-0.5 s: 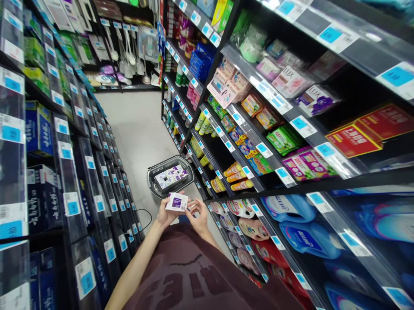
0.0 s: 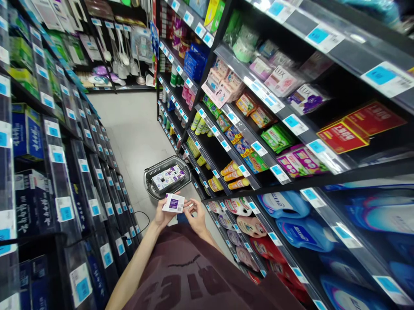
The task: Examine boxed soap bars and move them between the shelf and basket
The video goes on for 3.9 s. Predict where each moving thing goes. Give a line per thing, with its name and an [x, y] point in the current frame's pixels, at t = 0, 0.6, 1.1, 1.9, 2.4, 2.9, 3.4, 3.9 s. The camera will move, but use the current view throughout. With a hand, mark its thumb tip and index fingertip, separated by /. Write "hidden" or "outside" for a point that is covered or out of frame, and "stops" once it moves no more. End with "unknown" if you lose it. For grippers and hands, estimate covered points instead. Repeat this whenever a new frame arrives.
left hand: [168, 198]/[179, 192] [180, 200]/[172, 192] [180, 199]/[172, 192] [181, 202]/[174, 192] [183, 208]/[175, 192] [182, 207]/[175, 192] [183, 207]/[174, 192] [182, 209]/[172, 189]
right hand: [185, 210]/[189, 200] [184, 213]/[185, 203] [184, 212]/[188, 198] [184, 211]/[182, 208] [185, 211]/[184, 211] [184, 209]/[184, 213] [184, 210]/[183, 212] [187, 206]/[184, 207]

